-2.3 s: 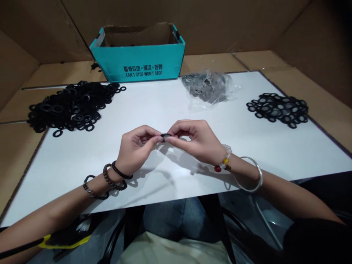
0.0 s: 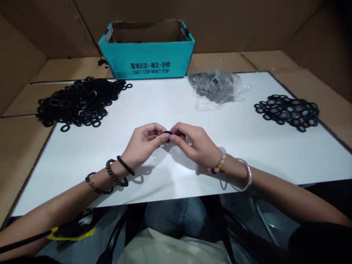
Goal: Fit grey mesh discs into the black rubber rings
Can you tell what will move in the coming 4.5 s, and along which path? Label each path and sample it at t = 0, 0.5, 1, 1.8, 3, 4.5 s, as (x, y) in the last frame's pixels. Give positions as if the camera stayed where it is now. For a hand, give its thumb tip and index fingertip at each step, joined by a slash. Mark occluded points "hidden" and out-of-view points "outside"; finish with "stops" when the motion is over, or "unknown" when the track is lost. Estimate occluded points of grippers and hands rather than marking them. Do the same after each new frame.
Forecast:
black rubber ring: (168, 133) (170, 135) (168, 132) (168, 133) (176, 133) (168, 134)
grey mesh disc: hidden hidden hidden (168, 135) (176, 134) (168, 134)
left hand: (174, 135)/(167, 136) (174, 137)/(170, 138) (171, 133)/(166, 135) (172, 136)/(168, 135) (173, 135)/(170, 134) (171, 136)/(164, 127)
right hand: (171, 137)/(175, 142) (174, 140)/(185, 149) (170, 138)/(175, 146) (172, 138)/(174, 145) (178, 135)/(180, 137) (167, 140)/(167, 131)

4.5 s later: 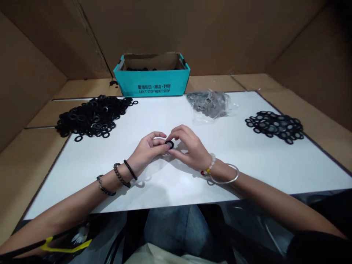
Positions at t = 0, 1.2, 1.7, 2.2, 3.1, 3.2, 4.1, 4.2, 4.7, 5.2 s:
black rubber ring: (169, 144) (168, 146) (255, 108) hidden hidden hidden hidden hidden hidden hidden
grey mesh disc: (169, 144) (168, 146) (255, 108) hidden hidden hidden hidden hidden hidden hidden
black rubber ring: hidden hidden (90, 109) (86, 106) (139, 115) (146, 120) (169, 141) (168, 142) (174, 142) (173, 142)
left hand: (172, 146)/(166, 138) (172, 147)/(158, 137) (101, 108)/(101, 107) (94, 112)/(98, 113) (135, 115)/(140, 117) (143, 121)/(148, 122) (164, 138)/(168, 142) (165, 138)/(168, 143) (177, 146)/(172, 147) (172, 144)/(169, 143)
right hand: (169, 149)/(168, 142) (167, 148)/(168, 142) (253, 109)/(250, 107) unknown

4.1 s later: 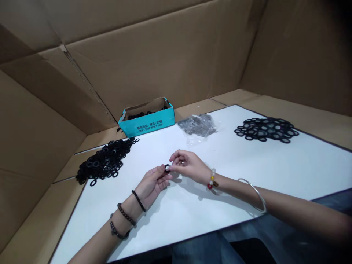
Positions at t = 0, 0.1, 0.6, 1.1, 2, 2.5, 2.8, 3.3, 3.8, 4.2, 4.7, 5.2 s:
left hand: (164, 166)/(167, 169) (165, 166)/(168, 170) (173, 171)/(171, 173) (169, 170)/(168, 170) (170, 170)/(169, 172) (169, 171)/(169, 174) stops
right hand: (167, 169)/(170, 164) (167, 170)/(168, 165) (170, 167)/(172, 171) (171, 168)/(172, 171) (168, 172)/(175, 177) (171, 172)/(177, 178) (171, 174)/(178, 179) (171, 175)/(176, 182) (171, 175)/(178, 184) (172, 174)/(164, 170) (168, 175)/(169, 168) (170, 176)/(167, 170)

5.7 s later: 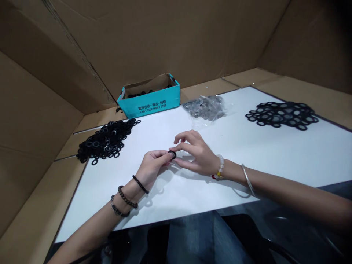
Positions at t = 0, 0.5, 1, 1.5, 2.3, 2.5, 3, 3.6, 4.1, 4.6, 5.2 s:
right hand: (174, 158)/(173, 153) (173, 159)/(176, 155) (172, 160)/(175, 155) (174, 155)/(177, 156) (176, 155)/(180, 160) (176, 154)/(174, 150) (173, 158)/(173, 151) stops

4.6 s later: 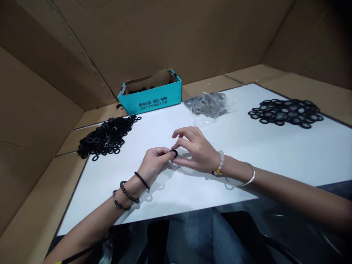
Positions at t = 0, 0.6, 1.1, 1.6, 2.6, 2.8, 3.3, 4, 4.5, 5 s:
black rubber ring: (174, 153) (174, 153) (215, 108) hidden hidden hidden hidden hidden hidden hidden
grey mesh disc: (174, 154) (174, 153) (215, 108) hidden hidden hidden hidden hidden hidden hidden
black rubber ring: hidden hidden hidden hidden (161, 137) (162, 139) (172, 144) (174, 149) (176, 151) (177, 148)
grey mesh disc: hidden hidden hidden hidden hidden hidden (173, 146) (174, 151) (177, 152) (177, 150)
left hand: (178, 153)/(174, 157) (178, 152)/(173, 157) (151, 134)/(151, 132) (119, 130)/(119, 129) (162, 138)/(163, 140) (162, 138)/(163, 141) (173, 145)/(172, 148) (173, 150)/(175, 154) stops
right hand: (174, 157)/(174, 149) (175, 155)/(174, 151) (213, 115)/(216, 109) unknown

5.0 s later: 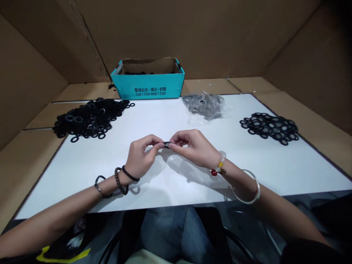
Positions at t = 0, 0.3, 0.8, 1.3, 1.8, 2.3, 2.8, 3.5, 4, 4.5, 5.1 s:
black rubber ring: hidden hidden hidden hidden hidden hidden hidden hidden (109, 122) (151, 134) (156, 137)
left hand: (163, 144)/(165, 147) (165, 147)/(167, 148) (168, 145)/(163, 145) (165, 146)/(162, 147) (165, 145)/(163, 145) (166, 147)/(163, 149) (167, 147)/(164, 149) (114, 128)/(108, 129) (117, 126)/(116, 128) (153, 133)/(151, 137) (156, 133)/(157, 138)
right hand: (169, 146)/(169, 149) (170, 149)/(170, 152) (164, 146)/(172, 149) (167, 145)/(170, 150) (166, 143)/(169, 153) (164, 148)/(169, 153) (162, 150)/(164, 143) (254, 123)/(257, 121) (221, 108)/(219, 109) (202, 110)/(200, 114) (162, 138)/(165, 137)

